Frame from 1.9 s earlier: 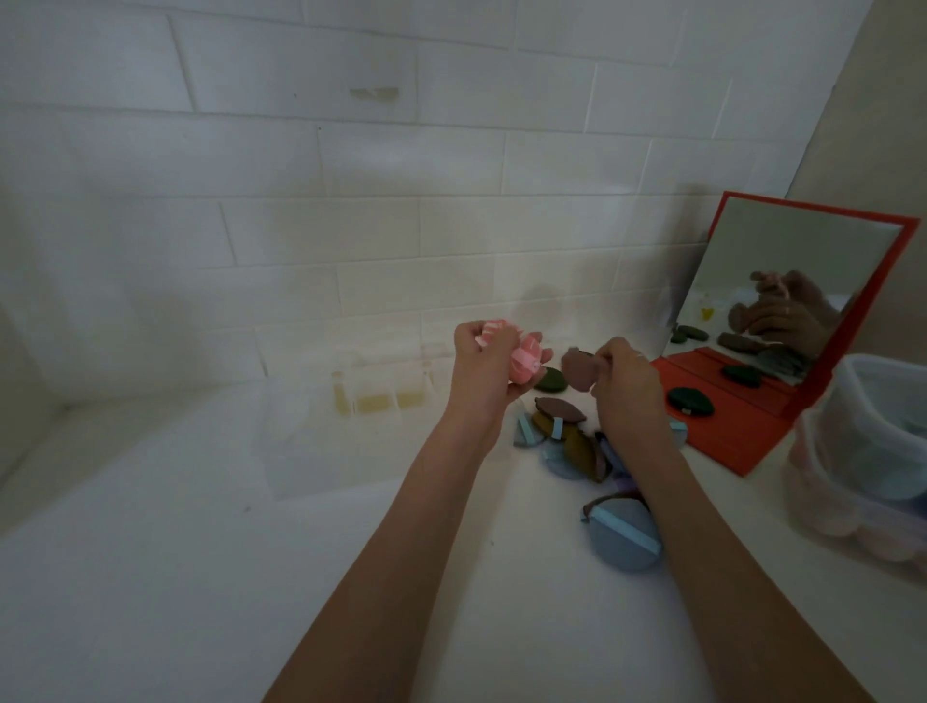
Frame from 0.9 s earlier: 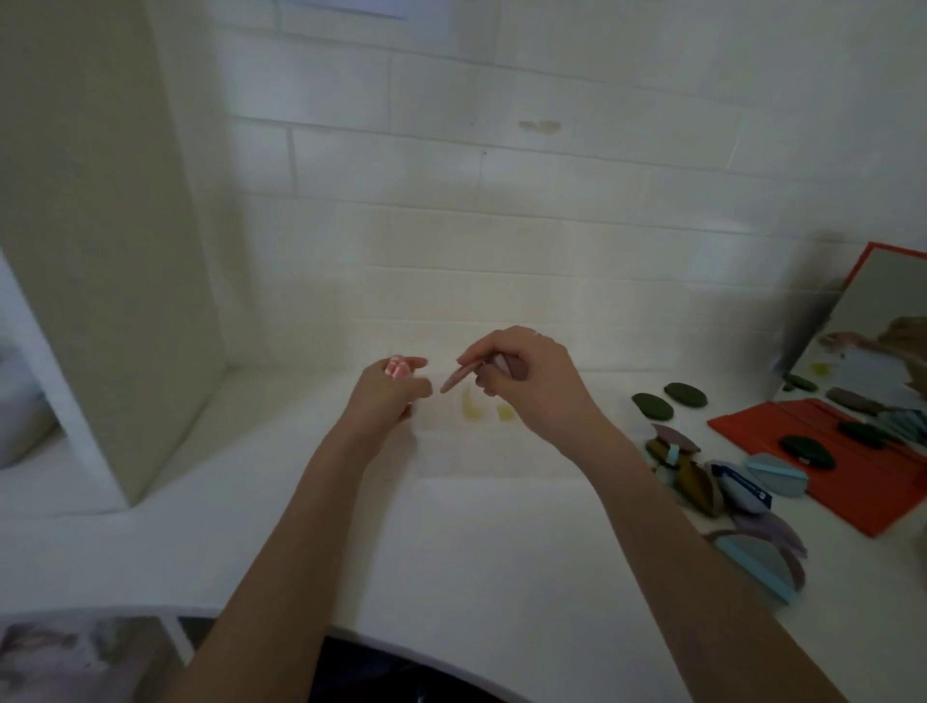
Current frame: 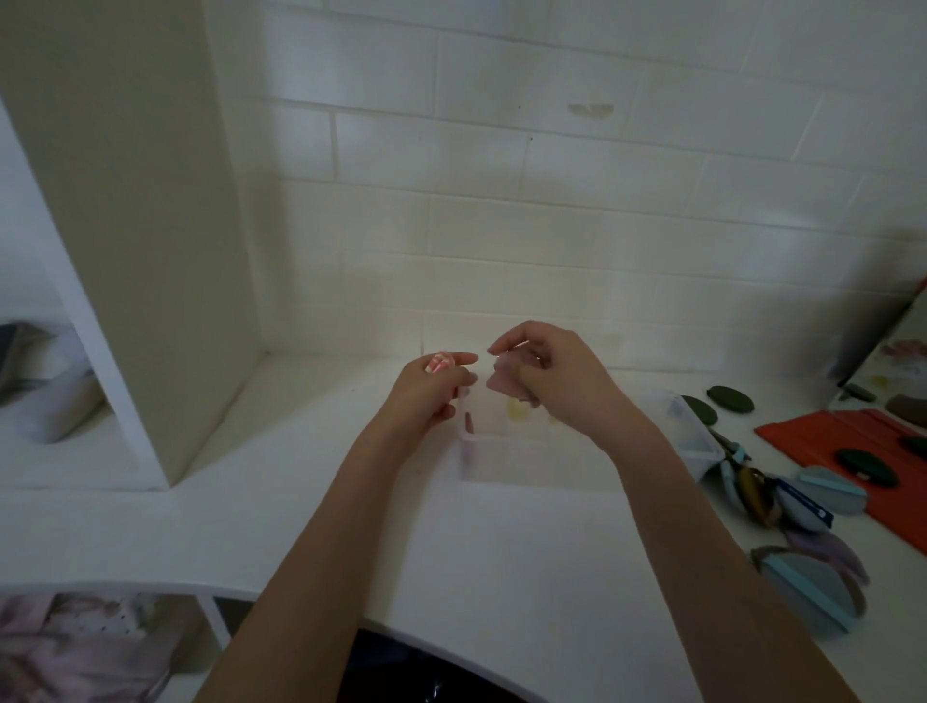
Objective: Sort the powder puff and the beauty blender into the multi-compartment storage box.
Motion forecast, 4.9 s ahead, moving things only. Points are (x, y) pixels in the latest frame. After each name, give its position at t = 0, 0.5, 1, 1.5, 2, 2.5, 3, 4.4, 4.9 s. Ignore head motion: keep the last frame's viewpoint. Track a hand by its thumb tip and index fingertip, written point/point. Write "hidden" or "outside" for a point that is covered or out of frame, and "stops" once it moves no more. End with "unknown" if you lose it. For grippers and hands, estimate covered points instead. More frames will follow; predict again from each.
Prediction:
dusty rose powder puff: (507, 383) (489, 379) (480, 419) (483, 426) stops
pink patterned powder puff: (437, 362) (438, 361) (437, 361) (447, 362) (457, 362) (471, 354) (504, 407) hidden hidden
left hand: (476, 381)/(483, 363) (470, 379)/(481, 364) (468, 378)/(481, 364) (446, 343)/(461, 354) (465, 334)/(480, 340) (443, 319)/(458, 331) (491, 400)/(491, 380) (479, 380)/(491, 391) (479, 381)/(488, 400)
right hand: (504, 365)/(495, 359) (488, 372)/(490, 370) (473, 379)/(483, 388) (488, 364)/(473, 365) (446, 369)/(458, 321) (478, 359)/(482, 347) (510, 393)/(490, 391) (478, 418)/(477, 418) (468, 398)/(494, 423)

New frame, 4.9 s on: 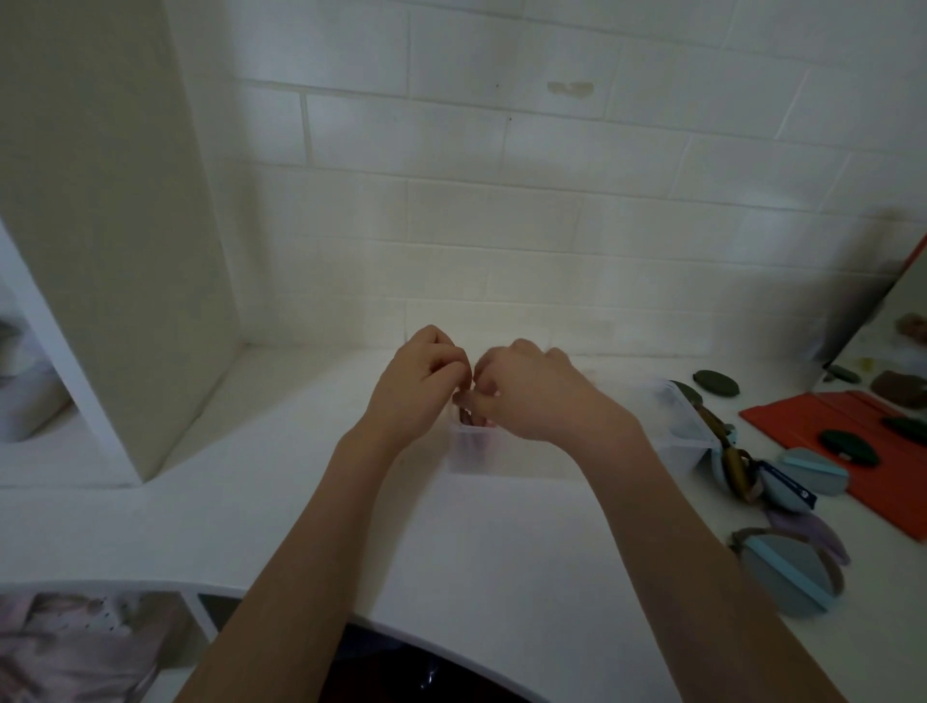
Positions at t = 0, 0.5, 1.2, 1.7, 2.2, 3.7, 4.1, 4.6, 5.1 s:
pink patterned powder puff: hidden hidden hidden (452, 347) (504, 365) (473, 382) (466, 396) stops
left hand: (461, 369)/(470, 389) (462, 375)/(472, 396) (459, 367)/(474, 382) (479, 357)/(464, 320) (468, 357)/(482, 371) (470, 362)/(456, 372) (452, 358)/(443, 364) (452, 356)/(472, 381) (454, 363)/(473, 382)
right hand: (449, 387)/(476, 412) (456, 410)/(481, 414) (468, 373)/(469, 381) (465, 339)/(473, 338) (509, 339)/(512, 322) (489, 346)/(498, 354) (468, 377)/(485, 389) (461, 391)/(468, 379) (457, 391)/(467, 391)

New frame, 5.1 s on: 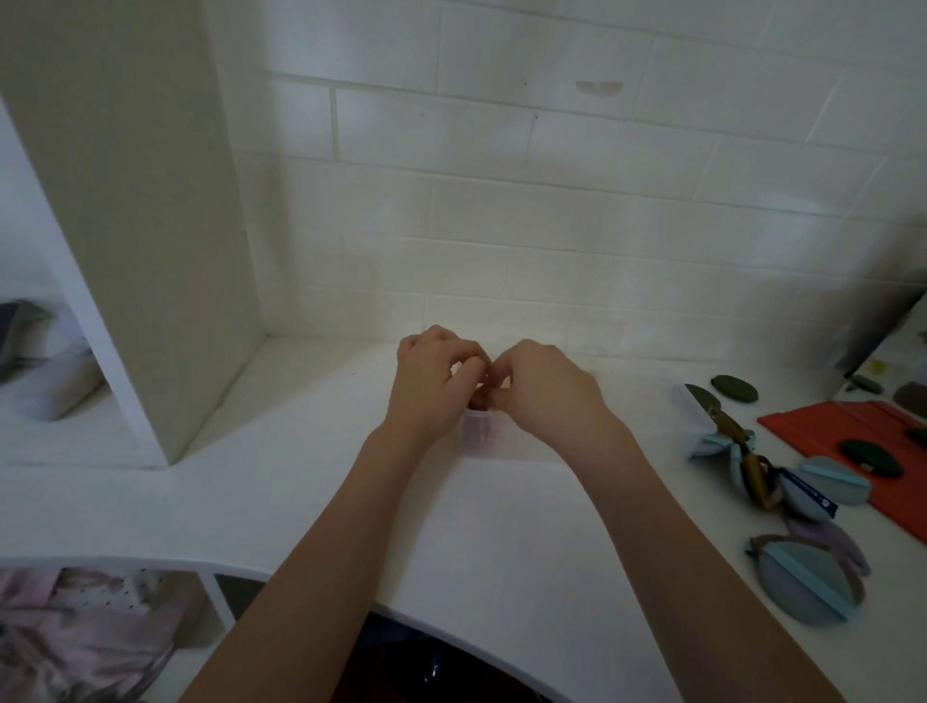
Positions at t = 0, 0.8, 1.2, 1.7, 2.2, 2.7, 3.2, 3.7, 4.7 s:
left hand: (474, 359)/(492, 379) (506, 390)/(526, 367) (503, 389)/(517, 341) (496, 374)/(524, 354) (476, 371)/(513, 349) (469, 379)/(503, 338) (466, 383)/(502, 349) (473, 364)/(500, 363) (773, 477)/(775, 456)
right hand: (476, 387)/(485, 387) (522, 357)/(527, 365) (509, 361)/(510, 373) (520, 373)/(514, 377) (488, 381)/(498, 360) (478, 383)/(501, 336) (537, 338)/(537, 339) (616, 368)/(608, 365) (775, 507)/(770, 464)

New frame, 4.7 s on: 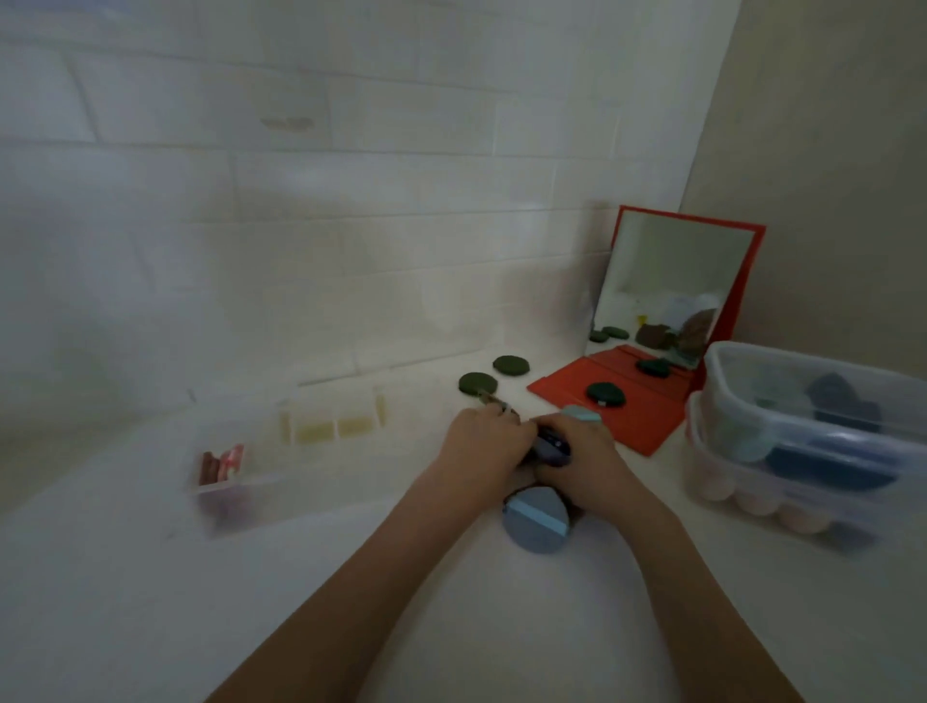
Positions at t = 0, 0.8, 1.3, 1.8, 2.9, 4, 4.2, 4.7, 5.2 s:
blue puff with navy strap: (550, 446) (557, 444) (558, 437) (571, 405) (602, 409) (561, 405) (525, 420) (471, 384) (467, 383)
small blue puff with light ribbon: hidden (489, 424) (495, 424) (501, 424) (524, 427) (531, 430) stops
left hand: (520, 438)/(524, 418) (469, 414)/(492, 393) (473, 419)/(481, 423) (499, 394)/(489, 409) (524, 419)/(507, 395) (521, 412)/(514, 377) (546, 412)/(522, 382) (485, 383)/(477, 337) (528, 454)/(508, 430)
right hand: (534, 461)/(529, 426) (566, 439)/(559, 418) (539, 446)/(548, 415) (595, 388)/(574, 409) (621, 398)/(621, 405) (576, 393)/(579, 380) (540, 402)/(541, 404) (562, 442)/(560, 425) (589, 417)/(579, 417)

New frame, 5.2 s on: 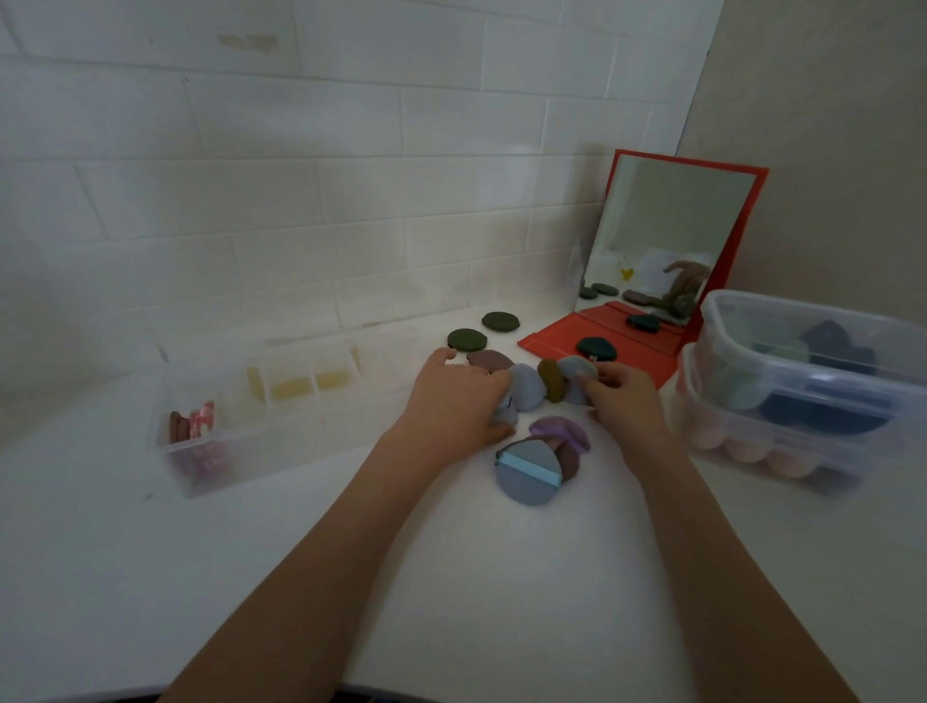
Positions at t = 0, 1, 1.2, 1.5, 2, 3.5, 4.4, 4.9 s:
clear multi-compartment storage box: (297, 415) (297, 415) (297, 415) (297, 415) (297, 415) (297, 415) (381, 412) (406, 420)
blue puff with navy strap: (457, 334) (448, 332) (448, 332) (450, 333) (486, 348) (468, 337) (380, 312) (345, 310)
large round blue puff with ribbon: (529, 471) (529, 471) (529, 471) (529, 471) (529, 471) (520, 422) (557, 417) (580, 415)
small blue puff with light ribbon: (575, 378) (531, 360) (536, 379) (559, 370) (560, 377) (497, 350) (383, 347) (335, 348)
small blue puff with light ribbon: (503, 413) (470, 346) (468, 347) (469, 347) (521, 370) (487, 333) (399, 323) (364, 322)
small blue puff with light ribbon: (524, 387) (511, 375) (527, 383) (552, 375) hidden (499, 329) (416, 322) (387, 322)
olive brown powder puff: (550, 381) (544, 399) hidden hidden hidden hidden (607, 384) (607, 384)
left hand: (518, 408)/(498, 385) (450, 329)/(451, 329) (447, 331)/(447, 331) (446, 337)/(448, 334) (501, 349)/(505, 343) (506, 347)/(492, 306) (411, 326)/(398, 306) (389, 336)/(377, 308)
right hand: (580, 371)/(570, 371) (530, 371)/(529, 333) (542, 375)/(543, 360) (567, 364)/(578, 358) (553, 380)/(572, 383) (514, 403)/(522, 399) (495, 409)/(484, 423) (565, 401)/(502, 377)

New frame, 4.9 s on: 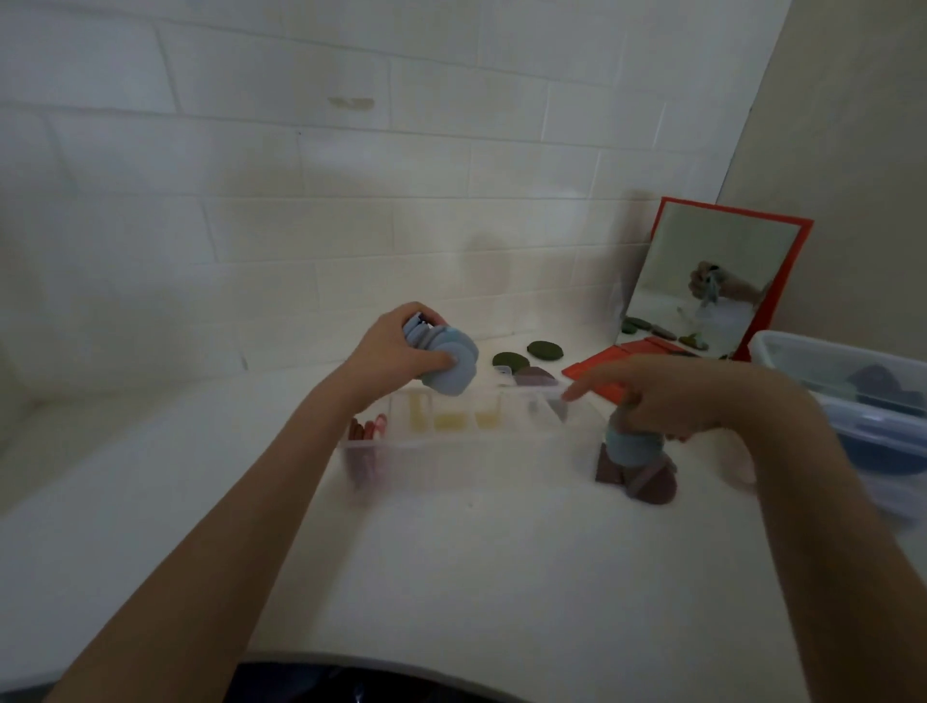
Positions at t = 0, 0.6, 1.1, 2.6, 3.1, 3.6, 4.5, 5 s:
clear multi-compartment storage box: (466, 435) (481, 452) stops
blue puff with navy strap: (417, 332) (396, 329) (361, 331) (375, 333) (357, 332) (368, 338) stops
large round blue puff with ribbon: (633, 439) (452, 382) (425, 432) stops
small blue puff with light ribbon: (453, 362) (446, 335) (387, 308) (421, 336) (425, 337) (421, 447) stops
small blue puff with light ribbon: (439, 344) (417, 319) (400, 300) (404, 313) (375, 330) (386, 344) stops
small blue puff with light ribbon: (453, 345) (429, 325) (409, 309) (415, 309) (391, 307) (410, 330) (415, 344) (415, 343)
left hand: (455, 358)/(445, 332) (446, 334)/(446, 329) (383, 296)/(389, 297) (413, 321)/(424, 289) (378, 299)/(391, 286) (404, 319)/(414, 308) (412, 332)/(422, 321) (416, 327)/(425, 325)
right hand: (619, 426)/(559, 400) (460, 387)/(444, 379) (425, 427)/(410, 439) (427, 338)/(439, 312) (437, 335)/(433, 322) (421, 425)/(402, 451) (400, 417)/(403, 439) (415, 346)/(432, 320)

